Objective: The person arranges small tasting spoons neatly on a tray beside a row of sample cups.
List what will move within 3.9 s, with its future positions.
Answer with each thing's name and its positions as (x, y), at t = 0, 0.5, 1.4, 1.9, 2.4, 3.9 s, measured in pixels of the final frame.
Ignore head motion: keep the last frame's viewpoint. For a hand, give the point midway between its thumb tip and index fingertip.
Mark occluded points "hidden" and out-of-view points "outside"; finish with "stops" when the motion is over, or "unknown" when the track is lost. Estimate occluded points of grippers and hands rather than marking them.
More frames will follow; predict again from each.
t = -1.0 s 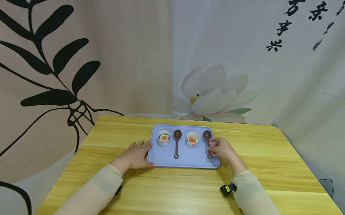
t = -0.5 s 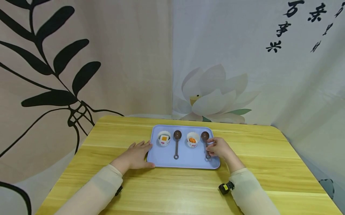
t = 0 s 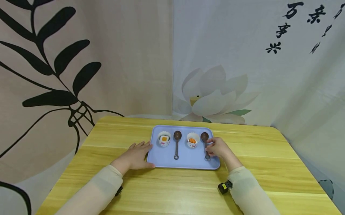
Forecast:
right hand: (203, 146) (203, 148) (203, 147) (205, 148) (208, 148) (214, 150)

